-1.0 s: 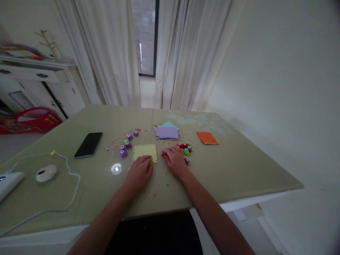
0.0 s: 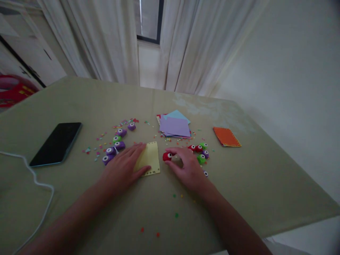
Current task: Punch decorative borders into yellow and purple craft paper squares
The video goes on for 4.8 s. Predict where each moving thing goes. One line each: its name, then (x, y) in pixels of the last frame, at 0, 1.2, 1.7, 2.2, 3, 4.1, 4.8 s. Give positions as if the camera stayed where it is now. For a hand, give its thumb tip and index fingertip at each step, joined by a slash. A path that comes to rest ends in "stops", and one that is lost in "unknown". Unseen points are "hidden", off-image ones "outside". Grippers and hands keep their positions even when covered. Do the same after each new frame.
red craft punch: (168, 156) (166, 158) (167, 161) (163, 166) (160, 167) (160, 163) (160, 164)
left hand: (147, 165)/(145, 146) (150, 165)/(145, 155) (150, 167)/(146, 154) (150, 170)/(147, 156) (150, 166)/(150, 147) (150, 170)/(154, 157) (150, 168)/(154, 156)
right hand: (167, 160)/(164, 152) (164, 164)/(163, 153) (163, 170)/(165, 157) (161, 173)/(160, 161) (160, 171)/(156, 165) (161, 164)/(157, 160) (161, 166)/(156, 162)

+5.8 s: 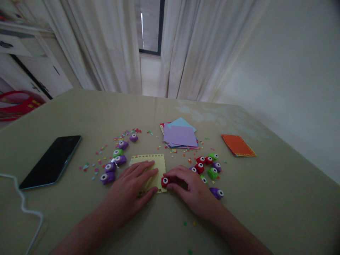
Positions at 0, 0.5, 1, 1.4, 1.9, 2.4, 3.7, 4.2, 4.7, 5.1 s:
yellow paper square with punched border: (148, 174) (148, 174) (147, 174) (147, 173) (147, 173) (147, 173) (145, 171) (145, 169) (149, 176) (150, 184)
red craft punch: (165, 182) (165, 182) (165, 181) (165, 181) (165, 182) (165, 182) (167, 181) (170, 176) (183, 167) (185, 166)
left hand: (154, 186)/(159, 171) (154, 186)/(159, 171) (154, 186)/(158, 171) (155, 186)/(158, 170) (155, 186)/(158, 170) (156, 185)/(161, 171) (163, 183)/(168, 181) (158, 184)/(158, 169) (158, 185)/(163, 175) (126, 158)/(121, 153)
right hand: (167, 184)/(161, 178) (167, 184)/(163, 177) (168, 184)/(163, 176) (168, 183)/(163, 178) (168, 184)/(163, 179) (170, 182)/(165, 175) (170, 183)/(164, 188) (168, 178)/(167, 178) (182, 167)/(181, 167) (173, 179)/(163, 171)

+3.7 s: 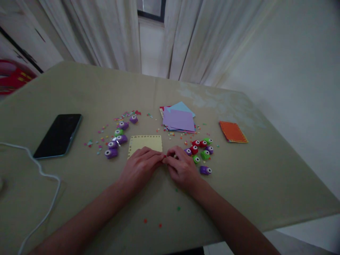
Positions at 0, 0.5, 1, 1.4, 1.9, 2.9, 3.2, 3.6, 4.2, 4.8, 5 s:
yellow paper square with punched border: (145, 149) (145, 148) (148, 154) (149, 160) (150, 161) (147, 154) (145, 149) (148, 160) (148, 158) (150, 153) (150, 153)
red craft punch: (165, 159) (168, 155) (180, 147) stops
purple craft punch: (122, 140) (122, 140) (122, 140) (121, 139) (154, 156) (169, 154) (170, 154) (169, 156) (170, 154) stops
left hand: (161, 160)/(165, 159) (156, 161)/(157, 148) (156, 162)/(161, 154) (127, 138)/(122, 133) (152, 158)/(154, 148) (154, 162)/(154, 144) (152, 153)/(151, 146) (155, 162)/(154, 156) (155, 159)/(155, 149) (156, 159)/(153, 145) (156, 159)/(153, 145)
right hand: (167, 160)/(162, 164) (166, 156)/(165, 156) (179, 148)/(177, 148) (170, 158)/(161, 151) (160, 165)/(160, 150) (170, 157)/(166, 151) stops

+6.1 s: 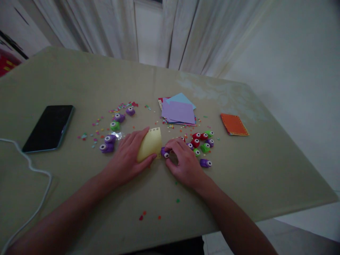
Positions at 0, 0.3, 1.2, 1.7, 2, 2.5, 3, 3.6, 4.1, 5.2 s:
yellow paper square with punched border: (149, 145) (148, 146) (144, 152) (144, 149) (144, 149) (143, 148) (143, 145) (142, 145) (143, 147) (144, 154)
purple craft punch: (165, 152) (163, 153) (160, 153) (161, 153) (161, 154) (161, 153) (161, 152) (161, 151) (162, 151) (173, 142)
green craft punch: (115, 126) (115, 126) (115, 126) (115, 126) (115, 126) (115, 126) (115, 126) (115, 126) (115, 126) (129, 135)
left hand: (154, 153)/(151, 129) (155, 151)/(150, 126) (151, 155)/(151, 141) (153, 160)/(154, 141) (153, 161)/(154, 141) (157, 157)/(157, 146) (160, 156)/(162, 153) (161, 155)/(161, 155) (156, 157)/(157, 144) (126, 135)/(133, 130)
right hand: (170, 158)/(164, 153) (167, 157)/(162, 153) (164, 156)/(157, 151) (164, 156)/(158, 151) (164, 157)/(158, 152) (165, 157)/(159, 153) (170, 154)/(160, 157) (168, 153)/(161, 158) (167, 153)/(160, 150) (170, 147)/(167, 143)

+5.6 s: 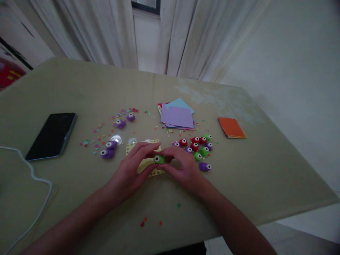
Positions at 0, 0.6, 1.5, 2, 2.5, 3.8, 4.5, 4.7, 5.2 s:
green craft punch: (159, 159) (167, 153) (165, 156) (161, 157) (161, 157) (161, 157) (161, 157) (162, 157) (160, 159)
left hand: (155, 161)/(161, 145) (159, 170)/(159, 145) (159, 170)/(158, 147) (158, 167)/(159, 147) (158, 168)/(159, 146) (157, 168)/(158, 147) (157, 168)/(159, 147) (157, 167)/(160, 146) (157, 162)/(162, 156)
right hand: (157, 166)/(158, 154) (168, 158)/(165, 152) (165, 161)/(163, 154) (164, 160)/(158, 155) (164, 160)/(159, 154) (165, 160)/(159, 155) (167, 158)/(160, 153) (171, 156)/(161, 153) (169, 158)/(159, 158)

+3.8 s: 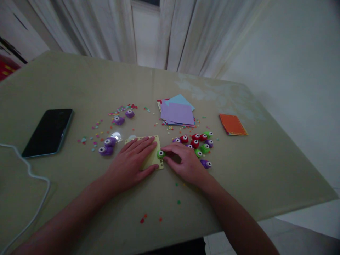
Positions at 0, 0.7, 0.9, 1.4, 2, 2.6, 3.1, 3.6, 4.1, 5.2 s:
purple craft punch: (110, 142) (110, 142) (110, 142) (110, 142) (110, 142) (110, 142) (110, 142) (112, 139) (150, 151) (168, 143)
left hand: (157, 165)/(158, 143) (157, 165)/(159, 144) (157, 164)/(160, 143) (157, 159)/(162, 153) (158, 157)/(164, 153) (158, 156)/(163, 151) (157, 162)/(161, 148) (123, 143)/(128, 132) (147, 160)/(162, 144) (156, 159)/(157, 139)
right hand: (165, 157)/(159, 152) (167, 155)/(160, 150) (171, 153)/(161, 150) (169, 155)/(159, 155) (167, 156)/(162, 159) (167, 156)/(160, 158) (167, 153)/(163, 152) (170, 149)/(168, 149) (159, 165)/(156, 153) (162, 147)/(167, 138)

